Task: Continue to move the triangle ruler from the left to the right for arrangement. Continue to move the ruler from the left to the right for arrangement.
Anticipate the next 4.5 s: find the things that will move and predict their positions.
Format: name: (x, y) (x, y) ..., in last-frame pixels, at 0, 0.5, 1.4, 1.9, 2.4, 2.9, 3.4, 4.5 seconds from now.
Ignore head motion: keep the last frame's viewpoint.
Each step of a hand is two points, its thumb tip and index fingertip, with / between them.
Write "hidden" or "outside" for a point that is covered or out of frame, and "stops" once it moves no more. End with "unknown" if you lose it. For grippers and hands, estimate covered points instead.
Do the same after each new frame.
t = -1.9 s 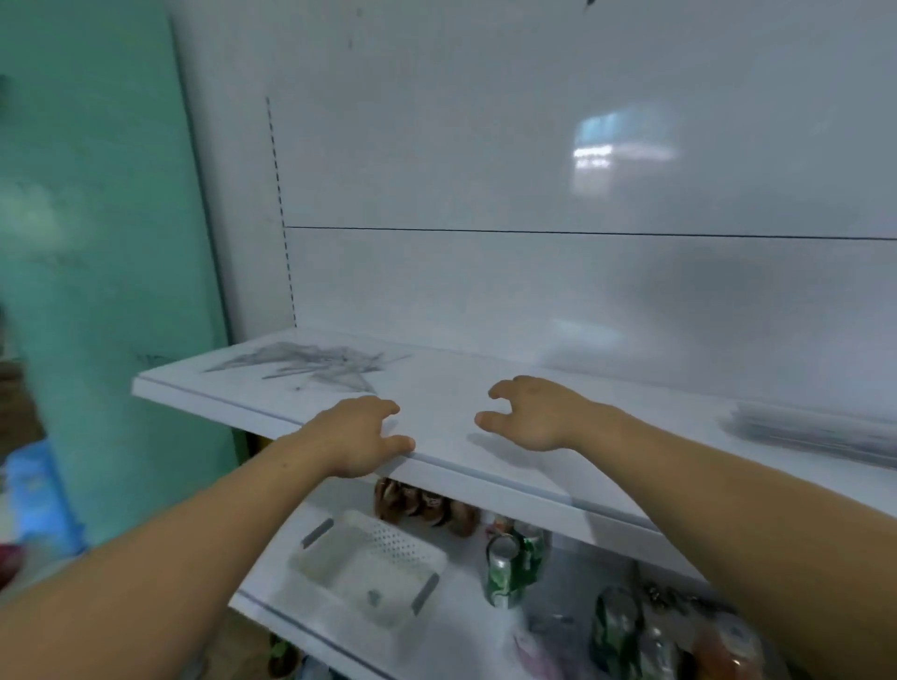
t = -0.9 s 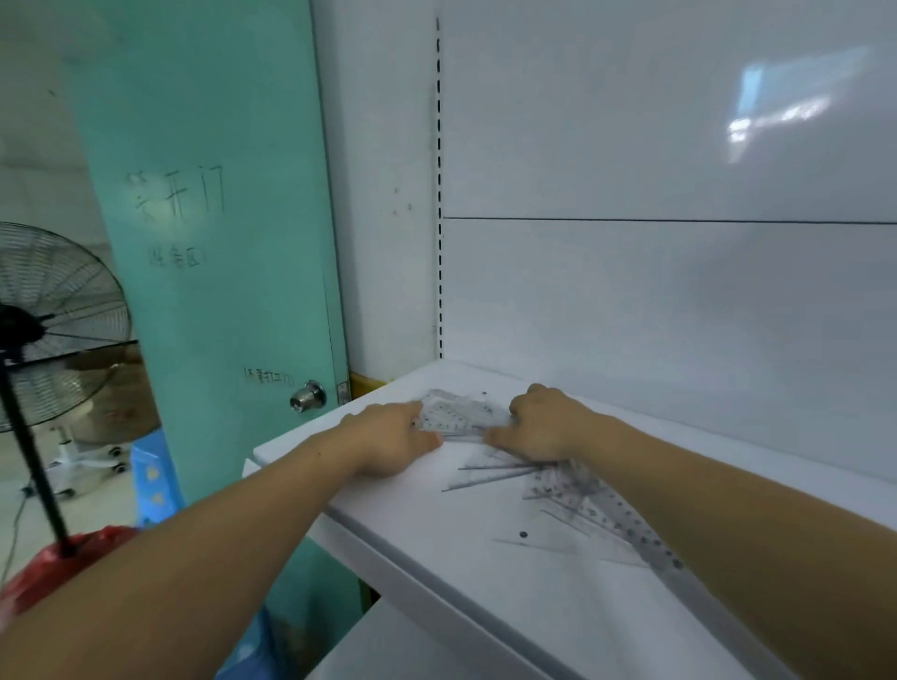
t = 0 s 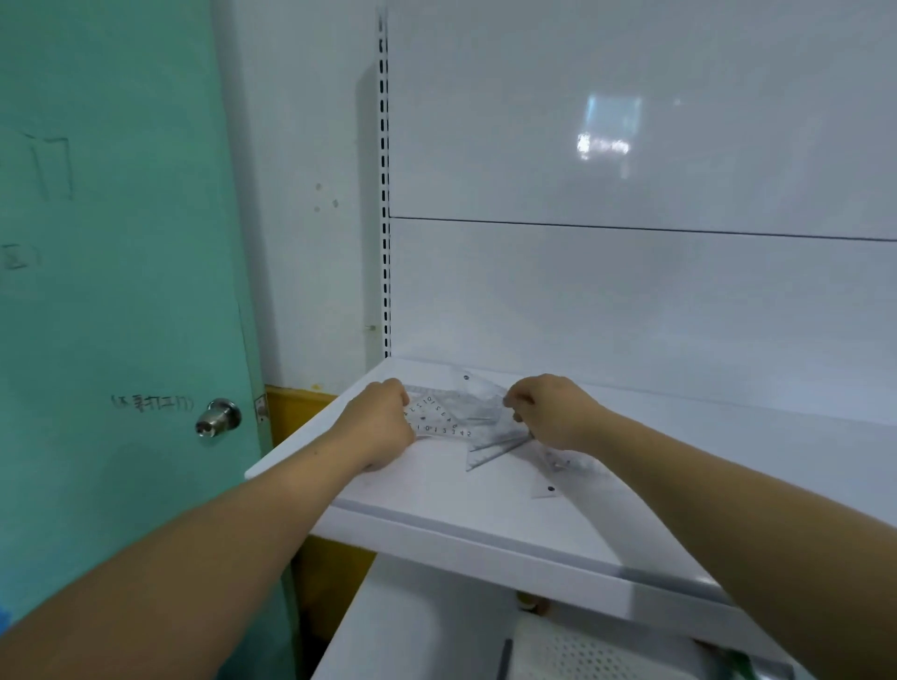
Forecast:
black-marked isosceles triangle ruler: (429, 416) (435, 392) outside outside outside outside outside outside
clear long triangle ruler: (484, 393) (505, 383) outside hidden outside outside hidden hidden
left hand: (410, 429)/(406, 398) (416, 399)/(408, 377) (880, 511)/(853, 445) outside outside outside outside outside
right hand: (518, 396)/(508, 406) (529, 390)/(523, 368) outside unknown

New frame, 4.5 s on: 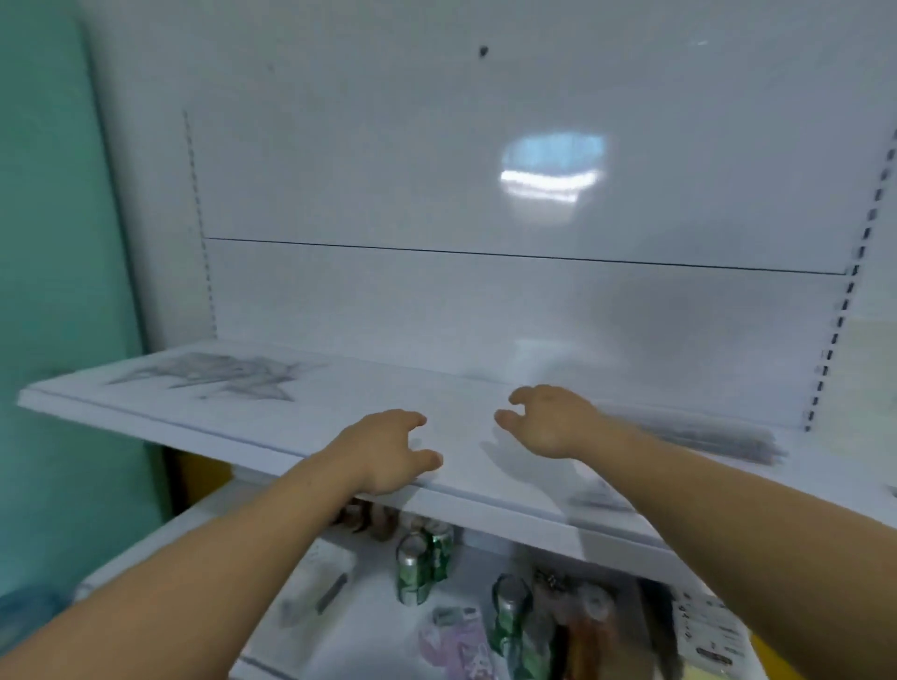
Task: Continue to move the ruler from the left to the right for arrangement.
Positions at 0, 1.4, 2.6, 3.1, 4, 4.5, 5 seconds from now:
clear long triangle ruler: hidden (187, 359) (190, 337) (250, 361) (640, 466) (733, 470) (852, 539)
clear long triangle ruler: hidden (179, 346) (181, 313) (235, 347) (756, 516) (834, 533) outside
left hand: (444, 452)/(427, 408) (179, 364)/(186, 350) (175, 338)/(183, 309) (229, 368)/(248, 330) (620, 479)/(620, 422) (726, 477)/(710, 421) (850, 551)/(808, 487)
right hand: (496, 408)/(509, 392) (208, 358)/(214, 359) (239, 341)/(256, 324) (303, 375)/(330, 353) (816, 549)/(860, 510) (868, 550)/(837, 511) (884, 577)/outside

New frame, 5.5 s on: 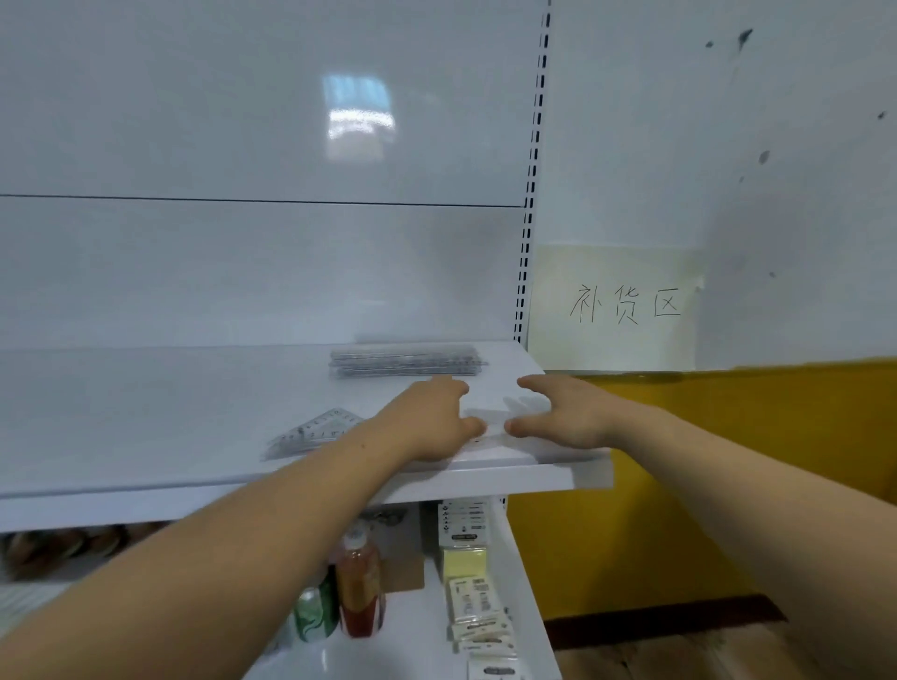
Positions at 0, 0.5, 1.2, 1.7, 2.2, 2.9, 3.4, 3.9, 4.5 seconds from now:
clear plastic triangle ruler: hidden hidden hidden hidden outside outside outside (54, 461) (369, 402)
clear long triangle ruler: hidden hidden hidden hidden outside outside outside (168, 482) (477, 426)
left hand: (488, 416)/(469, 376) (101, 422)/(104, 368) outside outside outside outside outside (20, 475)/(84, 396) (355, 407)/(364, 363)
right hand: (500, 423)/(516, 374) (189, 374)/(233, 338) outside outside outside outside outside (139, 500)/(217, 435) (476, 434)/(509, 395)

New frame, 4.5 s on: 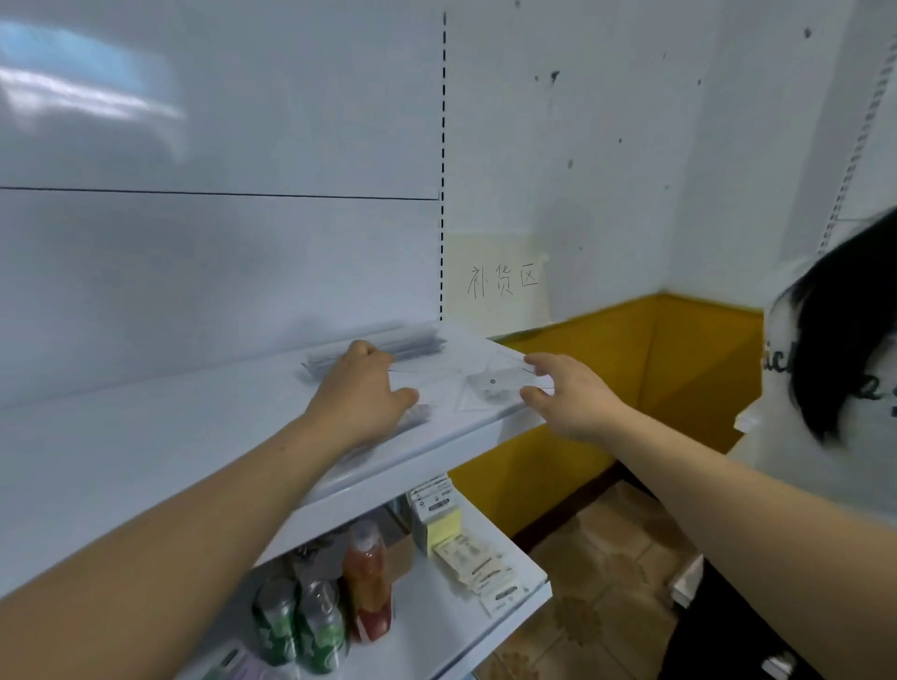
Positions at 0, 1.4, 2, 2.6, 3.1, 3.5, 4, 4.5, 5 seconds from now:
left hand: (416, 387)/(391, 351) (475, 375)/(440, 339) outside unknown
right hand: (519, 383)/(524, 349) (481, 363)/(464, 328) outside outside outside outside outside outside outside

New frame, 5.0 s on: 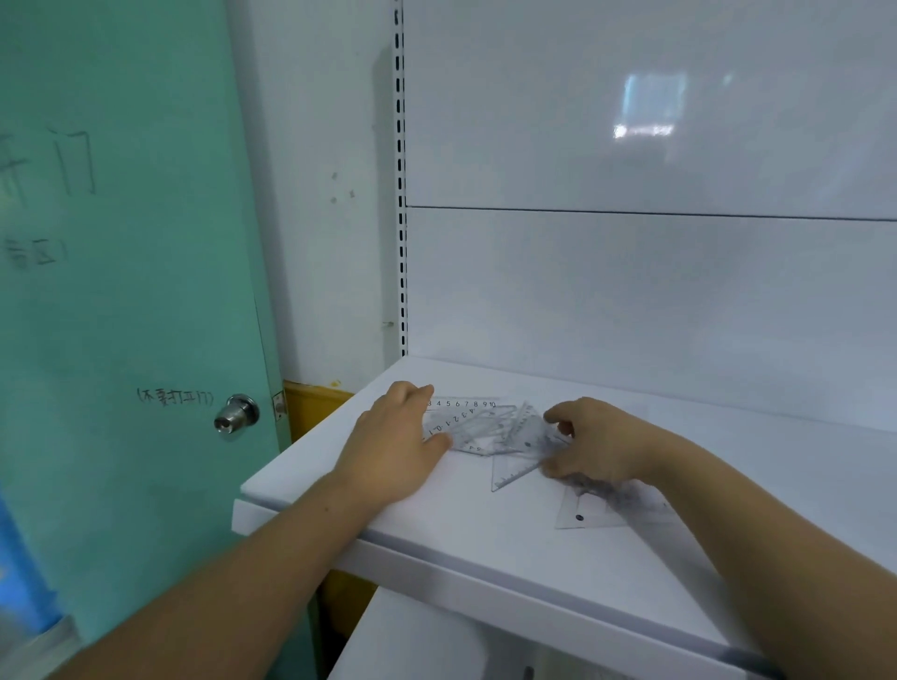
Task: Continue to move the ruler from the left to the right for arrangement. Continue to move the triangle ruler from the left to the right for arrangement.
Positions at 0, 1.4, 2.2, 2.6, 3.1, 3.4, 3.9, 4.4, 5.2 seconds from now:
black-marked long triangle ruler: (454, 411) outside hidden outside hidden hidden hidden hidden hidden

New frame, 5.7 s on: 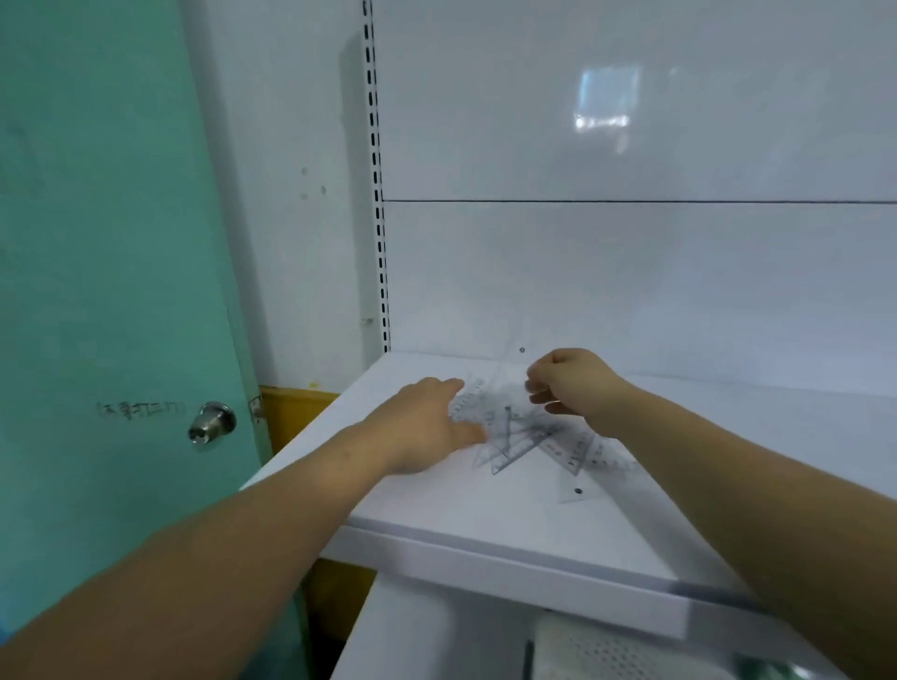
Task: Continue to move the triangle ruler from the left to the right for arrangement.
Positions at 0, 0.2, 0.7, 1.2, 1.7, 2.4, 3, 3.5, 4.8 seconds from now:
clear isosceles triangle ruler: hidden (493, 413) (490, 412) (486, 384) (505, 387) outside outside outside outside
clear isosceles triangle ruler: (526, 373) (559, 367) (553, 401) (558, 395) (612, 402) outside outside outside outside
left hand: (487, 424)/(464, 384) (487, 423)/(477, 416) (480, 430)/(467, 400) (462, 391)/(455, 386) (490, 399)/(485, 369) outside outside outside outside
right hand: (533, 375)/(530, 381) (579, 357)/(566, 359) (554, 423)/(549, 365) (565, 419)/(567, 358) (610, 417)/(624, 356) outside outside outside outside

